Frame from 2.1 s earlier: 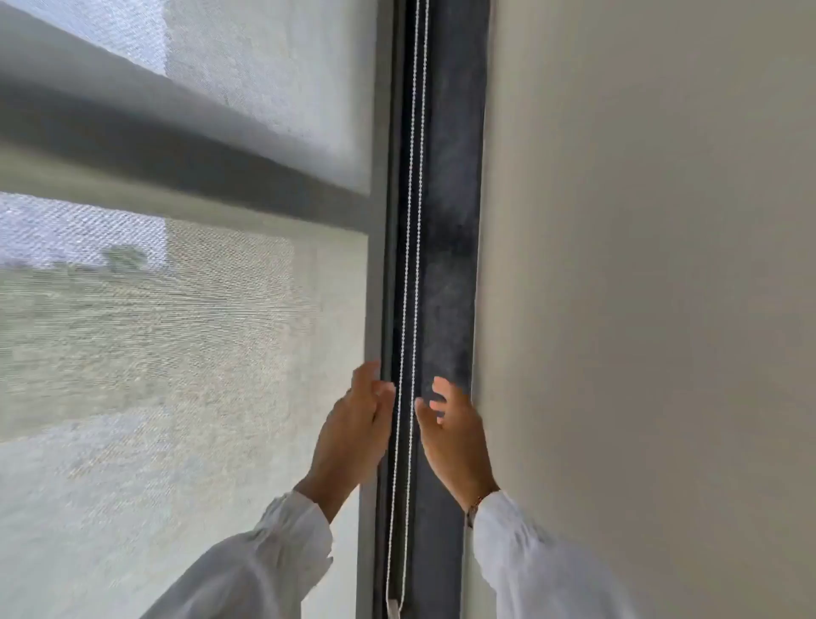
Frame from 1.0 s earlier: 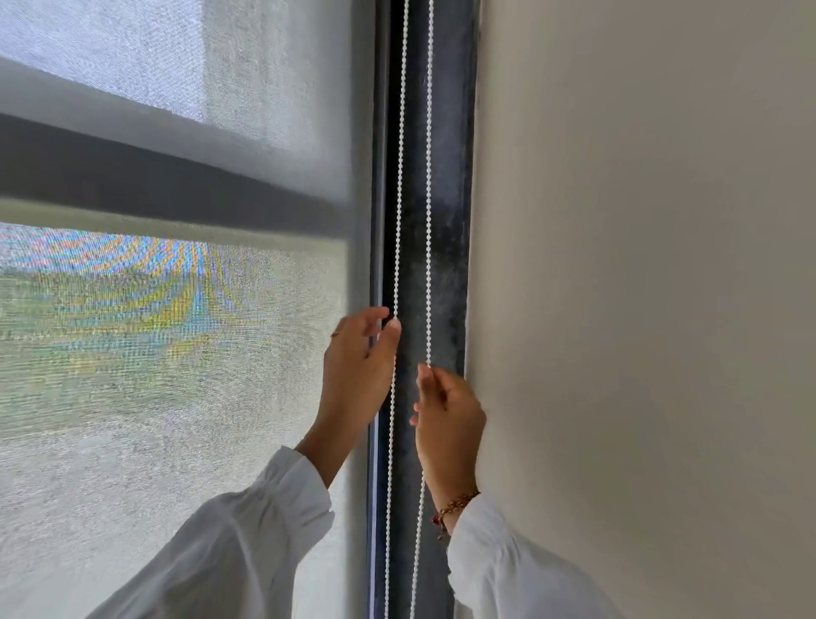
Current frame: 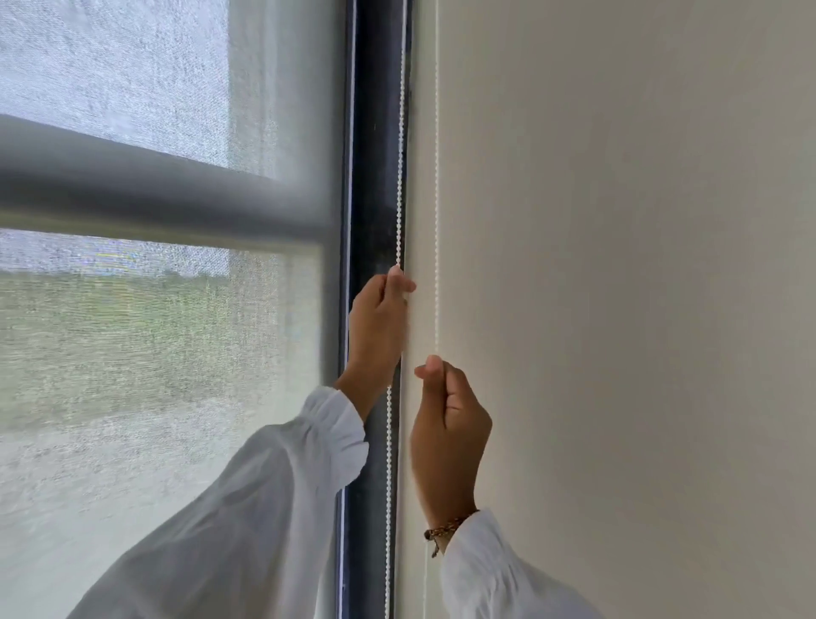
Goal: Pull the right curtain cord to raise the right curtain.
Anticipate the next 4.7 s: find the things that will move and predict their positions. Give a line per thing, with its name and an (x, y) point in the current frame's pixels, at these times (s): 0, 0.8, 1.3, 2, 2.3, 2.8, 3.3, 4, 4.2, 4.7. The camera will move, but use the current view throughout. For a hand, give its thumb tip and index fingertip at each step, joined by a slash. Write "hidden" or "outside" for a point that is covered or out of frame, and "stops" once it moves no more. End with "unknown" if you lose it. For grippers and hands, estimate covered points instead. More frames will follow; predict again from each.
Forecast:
white beaded cord loop: (399, 262) (392, 340) (401, 396) (359, 394) (383, 432) (390, 429) (407, 388) (448, 368) (450, 364) (443, 290)
grey mesh roller blind: (170, 306) (102, 337) (86, 355) (81, 372) (72, 394) (72, 389) (101, 371) (118, 353) (109, 343) (125, 313)
left hand: (397, 268)/(416, 294) (396, 360)/(387, 408) (389, 409)/(404, 468) (349, 216)/(370, 272) (364, 328)/(380, 380) (381, 458)/(392, 502) (384, 233)/(407, 244) (437, 434)/(451, 478) (436, 463)/(449, 506) (394, 264)/(436, 271)
right hand: (430, 365)/(408, 376) (436, 264)/(401, 256) (413, 248)/(387, 260) (343, 436)/(319, 463) (421, 300)/(374, 294) (397, 252)/(372, 253) (397, 450)/(374, 450) (465, 309)/(432, 308) (451, 246)/(425, 264) (434, 311)/(409, 337)

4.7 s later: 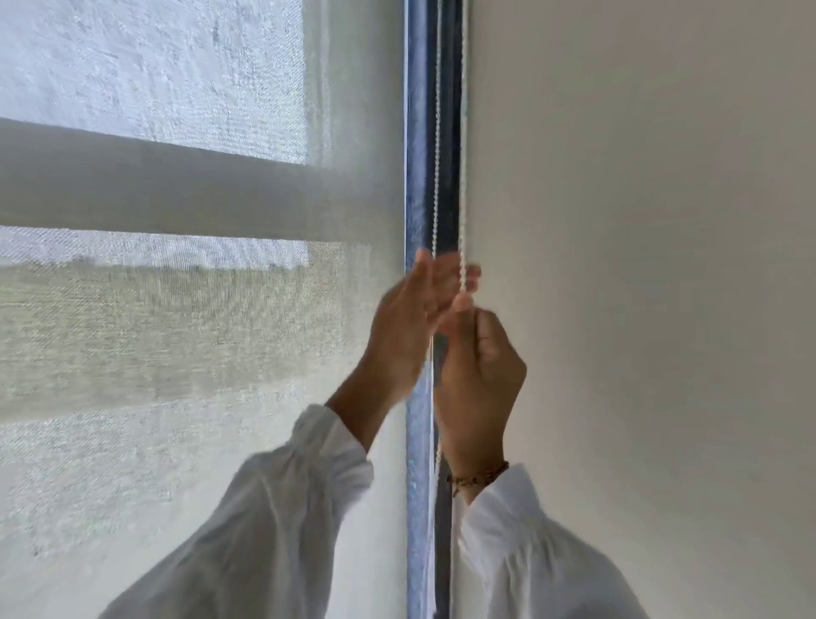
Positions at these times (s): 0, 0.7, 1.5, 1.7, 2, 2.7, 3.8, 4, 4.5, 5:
white beaded cord loop: (462, 283) (412, 364) (436, 357) (430, 301) (407, 359) (410, 358) (383, 392) (368, 368) (384, 347) (403, 342)
grey mesh roller blind: (201, 306) (195, 319) (168, 326) (148, 309) (122, 288) (135, 243) (121, 185) (109, 181) (62, 138) (73, 96)
left hand: (426, 254)/(474, 259) (403, 219)/(416, 269) (389, 355)/(444, 373) (356, 237)/(419, 242) (389, 187)/(397, 245) (416, 414)/(409, 467) (376, 214)/(392, 263) (340, 214)/(344, 265) (382, 409)/(374, 462) (407, 433)/(400, 482)
right hand: (464, 306)/(438, 335) (459, 371)/(424, 378) (447, 228)/(423, 270) (433, 318)/(415, 357) (399, 417)/(390, 462) (443, 219)/(415, 223) (381, 412)/(375, 457) (417, 376)/(384, 406) (409, 225)/(398, 220) (428, 218)/(396, 238)

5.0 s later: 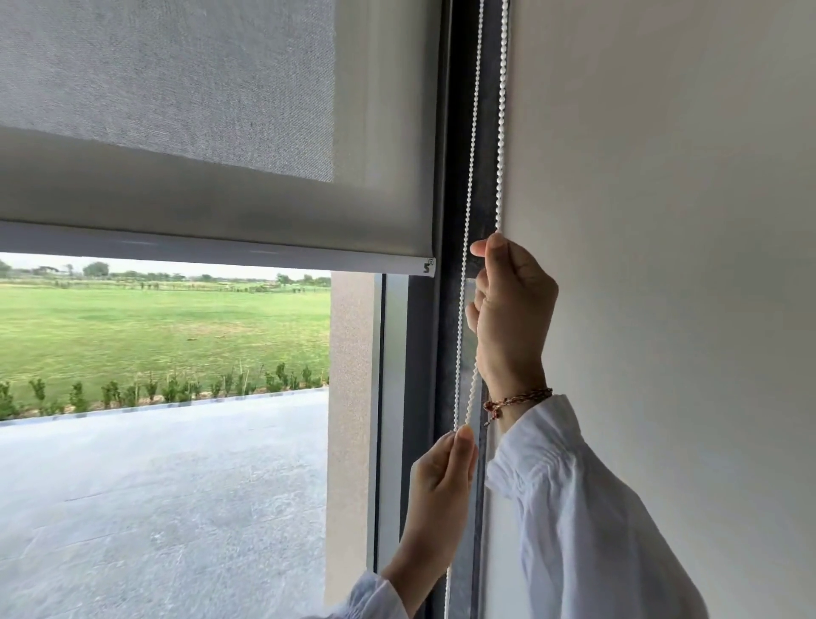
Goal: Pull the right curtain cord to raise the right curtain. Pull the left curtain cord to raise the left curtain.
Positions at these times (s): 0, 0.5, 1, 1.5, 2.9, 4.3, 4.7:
white beaded cord loop: (469, 345) (514, 272) (520, 279) (504, 311) hidden hidden hidden
grey mesh roller blind: (219, 131) (249, 124) (257, 121) (267, 113) (267, 113) hidden hidden
left hand: (465, 429)/(463, 471) (450, 373)/(498, 399) (513, 161)/(538, 180) (500, 176)/(513, 211) (80, 264)/(98, 236) unknown
right hand: (496, 236)/(470, 253) (512, 288)/(488, 301) (512, 299)/(490, 310) (509, 319)/(494, 354) (195, 356)/(203, 335) unknown

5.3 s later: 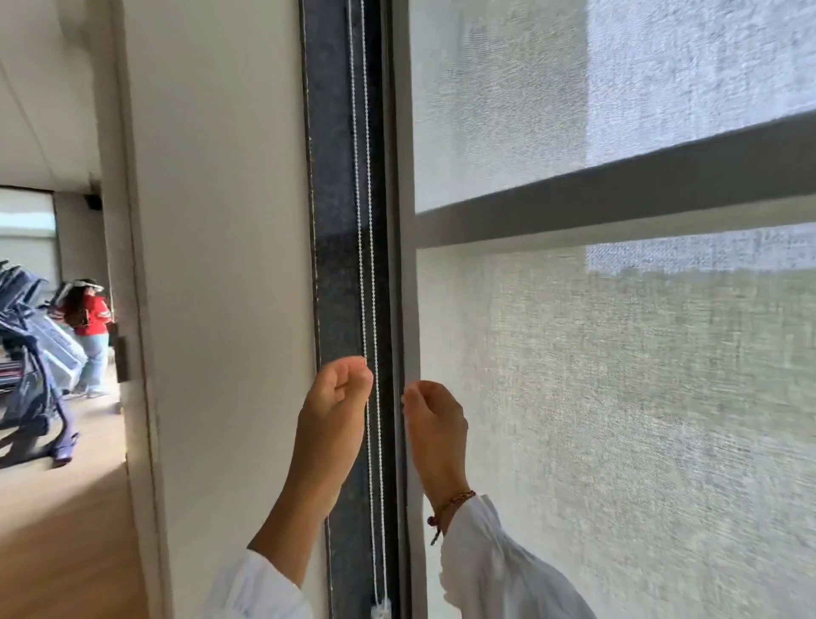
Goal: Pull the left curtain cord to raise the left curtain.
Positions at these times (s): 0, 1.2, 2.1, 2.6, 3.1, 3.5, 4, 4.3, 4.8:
white beaded cord loop: (369, 306) (280, 315) (212, 353) (142, 435) outside outside hidden outside outside
grey mesh roller blind: (612, 306) (353, 318) (284, 360) (55, 440) hidden hidden hidden hidden hidden
left hand: (367, 366)/(371, 355) (361, 258)/(380, 254) (207, 467)/(246, 518) (114, 342)/(222, 345) outside unknown
right hand: (413, 387)/(400, 393) (280, 383)/(296, 429) (234, 243)/(226, 249) (98, 234)/(94, 254) outside unknown

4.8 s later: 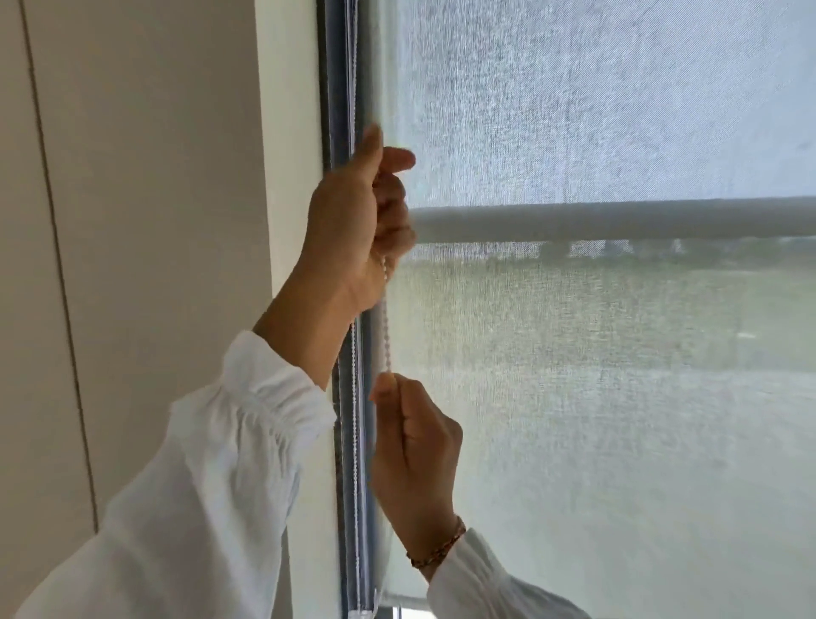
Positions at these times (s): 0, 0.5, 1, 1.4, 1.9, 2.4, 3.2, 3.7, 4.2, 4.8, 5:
white beaded cord loop: (386, 319) (371, 282) (371, 326) (396, 337) (374, 320) (404, 352) (384, 323) (391, 326) (397, 317) (365, 281) (379, 309)
grey mesh roller blind: (593, 306) (534, 279) (502, 291) (524, 281) (527, 274) (532, 268) (537, 236) (538, 224) (538, 197) (510, 183) (514, 171)
left hand: (378, 129)/(415, 161) (381, 301)/(393, 344) (361, 361)/(387, 397) (375, 247)/(406, 265) (383, 353)/(393, 391) (359, 361)/(407, 372) (370, 270)/(384, 312) (391, 405)/(404, 431) (354, 218)/(391, 225) (369, 292)/(379, 329) (388, 369)/(381, 413)
right hand: (387, 375)/(371, 407) (418, 296)/(379, 302) (383, 250)/(366, 281) (391, 391)/(381, 411) (408, 295)/(383, 301) (417, 249)/(397, 247) (439, 341)/(410, 343) (389, 257)/(367, 261) (397, 382)/(379, 386) (406, 308)/(385, 304) (389, 259)/(371, 258)

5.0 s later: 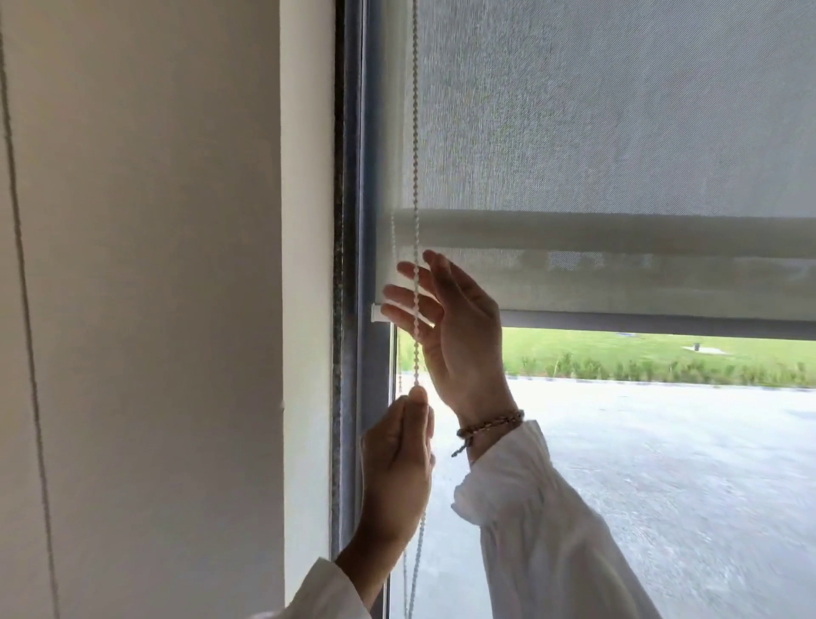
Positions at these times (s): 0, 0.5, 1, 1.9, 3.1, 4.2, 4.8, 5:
white beaded cord loop: (417, 319) (431, 311) (438, 305) (386, 279) (424, 282) (414, 277) (423, 265) (427, 262)
grey mesh roller blind: (595, 166) (609, 154) (635, 131) (609, 114) (634, 84) (616, 90) (622, 72) (622, 72)
left hand: (424, 389)/(421, 445) (381, 351)/(425, 375) (429, 182)/(470, 191) (388, 295)/(384, 345) (415, 391)/(414, 429) (414, 417)/(418, 464) (415, 423)/(438, 470) (417, 425)/(439, 477)
right hand: (433, 262)/(413, 259) (430, 258)/(408, 270) (433, 344)/(406, 352) (458, 246)/(437, 234) (424, 224)/(410, 212) (412, 263)/(394, 253) (418, 264)/(401, 254) (420, 264)/(402, 254)

